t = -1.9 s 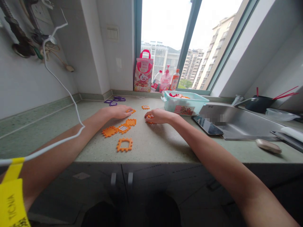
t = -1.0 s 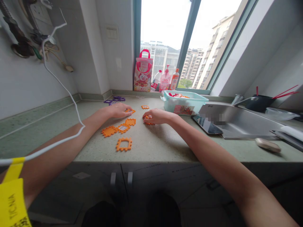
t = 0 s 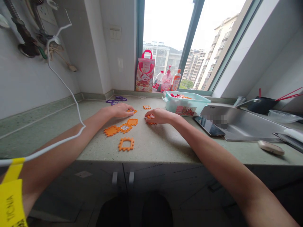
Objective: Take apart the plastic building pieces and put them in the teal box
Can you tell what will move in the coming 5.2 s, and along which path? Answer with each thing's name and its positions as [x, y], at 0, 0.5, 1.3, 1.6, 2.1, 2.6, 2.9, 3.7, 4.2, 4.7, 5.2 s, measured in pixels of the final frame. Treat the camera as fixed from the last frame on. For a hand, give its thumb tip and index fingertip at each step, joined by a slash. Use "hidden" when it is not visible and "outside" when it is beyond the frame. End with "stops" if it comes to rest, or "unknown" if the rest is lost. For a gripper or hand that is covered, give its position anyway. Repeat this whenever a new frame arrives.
stack of orange building pieces: [151, 119] [150, 119] [151, 119] [151, 120] [151, 119] [151, 119] [151, 119] [149, 113] [174, 88] [177, 93] [177, 94]
right hand: [147, 121]/[145, 118] [147, 121]/[145, 118] [147, 120]/[144, 116] [147, 121]/[145, 117] [147, 120]/[145, 117] [148, 115]/[151, 111] [145, 120]/[150, 114] [148, 118]/[145, 111] [171, 92]/[172, 84] [173, 94]/[176, 91] [173, 94]/[175, 93]

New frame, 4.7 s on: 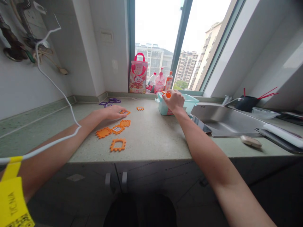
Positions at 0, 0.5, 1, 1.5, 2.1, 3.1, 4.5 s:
orange square frame piece: [125, 112] [126, 112] [126, 113] [130, 114] [135, 116] [137, 117] [138, 117]
orange toothed square tile: [125, 124] [125, 124] [129, 118] [137, 119] [139, 119] stops
orange square piece with pale centre: [117, 129] [117, 129] [117, 129] [117, 129] [117, 129] [117, 129] [134, 121]
left hand: [127, 116]/[127, 112] [128, 115]/[127, 113] [131, 117]/[127, 112] [133, 117]/[134, 117] [134, 119]/[133, 118] [120, 125]/[117, 122] [130, 118]/[135, 114]
right hand: [165, 95]/[167, 92] [165, 95]/[167, 94] [152, 100]/[148, 97] [136, 123]/[136, 119] [140, 122]/[140, 121] [140, 121]/[138, 120] [136, 124]/[137, 121]

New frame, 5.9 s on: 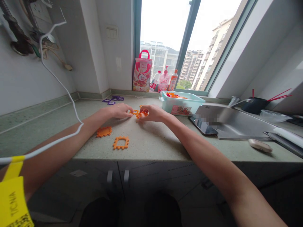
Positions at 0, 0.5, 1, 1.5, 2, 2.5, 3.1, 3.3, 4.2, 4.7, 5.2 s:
orange square frame piece: [135, 112] [140, 116] [140, 115] [140, 115] [143, 114] [160, 90] [171, 93] [170, 94] hidden hidden hidden
orange toothed square tile: [143, 115] [143, 117] [142, 117] [143, 116] [144, 116] [161, 91] [173, 94] [171, 95] hidden hidden hidden
orange square piece with pale centre: [139, 117] [140, 118] [139, 118] [138, 117] [138, 117] [139, 116] [138, 116] [138, 116] [138, 116] [133, 113] [133, 115]
right hand: [140, 119]/[140, 114] [141, 120]/[142, 116] [141, 120]/[140, 114] [141, 120]/[139, 114] [142, 120]/[142, 113] [158, 96]/[161, 85] [168, 95]/[176, 95] [165, 93]/[173, 92] [142, 111]/[140, 107] [146, 113]/[141, 111] [146, 114]/[141, 113]

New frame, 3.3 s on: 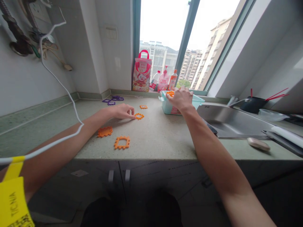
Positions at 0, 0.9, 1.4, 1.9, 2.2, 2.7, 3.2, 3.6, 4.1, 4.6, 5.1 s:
solid orange square tile: [105, 132] [105, 132] [105, 132] [105, 132] [105, 132] [105, 132] [105, 132] [105, 132] [105, 132] [113, 128] [138, 118]
small orange building piece: [143, 107] [143, 107] [144, 110] [145, 111] [142, 112] [138, 116] [139, 116] [141, 115] [142, 114] [142, 113] [142, 109]
left hand: [136, 119]/[132, 117] [136, 119]/[137, 115] [134, 116]/[132, 114] [134, 118]/[132, 114] [136, 119]/[132, 115] [131, 121]/[127, 118] [115, 125]/[116, 122] [116, 128]/[117, 121] [115, 127]/[117, 121] [118, 125]/[116, 121] [134, 111]/[124, 115]
right hand: [165, 93]/[173, 92] [142, 111]/[140, 107] [146, 113]/[141, 111] [146, 114]/[141, 113] [142, 113]/[142, 109] [136, 119]/[135, 116] [138, 121]/[137, 115] [139, 119]/[138, 116] [139, 118]/[139, 114] [139, 117]/[139, 112] [139, 113]/[140, 109]

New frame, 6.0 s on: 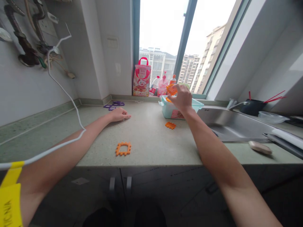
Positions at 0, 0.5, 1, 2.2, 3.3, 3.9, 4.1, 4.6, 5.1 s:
orange square piece with pale centre: [171, 90] [171, 99] [174, 100] hidden hidden hidden hidden hidden hidden
solid orange square tile: [172, 91] [171, 101] [175, 101] hidden hidden hidden hidden hidden hidden
orange square frame piece: [124, 149] [124, 149] [124, 149] [124, 149] [140, 121] [172, 100] [171, 100] [172, 100] hidden
orange toothed square tile: [170, 125] [170, 125] [170, 125] [129, 131] [140, 119] [173, 99] [171, 99] [172, 99] hidden
small orange building piece: [172, 88] [172, 99] [176, 100] hidden hidden hidden hidden hidden hidden
left hand: [132, 117]/[124, 120] [131, 118]/[124, 120] [131, 118]/[124, 120] [130, 118]/[124, 121] [121, 112]/[118, 109] [104, 104]/[97, 102] [95, 103]/[91, 103] [116, 109]/[113, 103] [124, 104]/[122, 102]
right hand: [170, 95]/[172, 90] [174, 95]/[174, 96] [179, 101]/[177, 99] [124, 139]/[120, 133] [139, 124]/[135, 118] [170, 99]/[173, 98] [170, 98]/[172, 98] [170, 97]/[171, 97] [162, 101]/[160, 97]

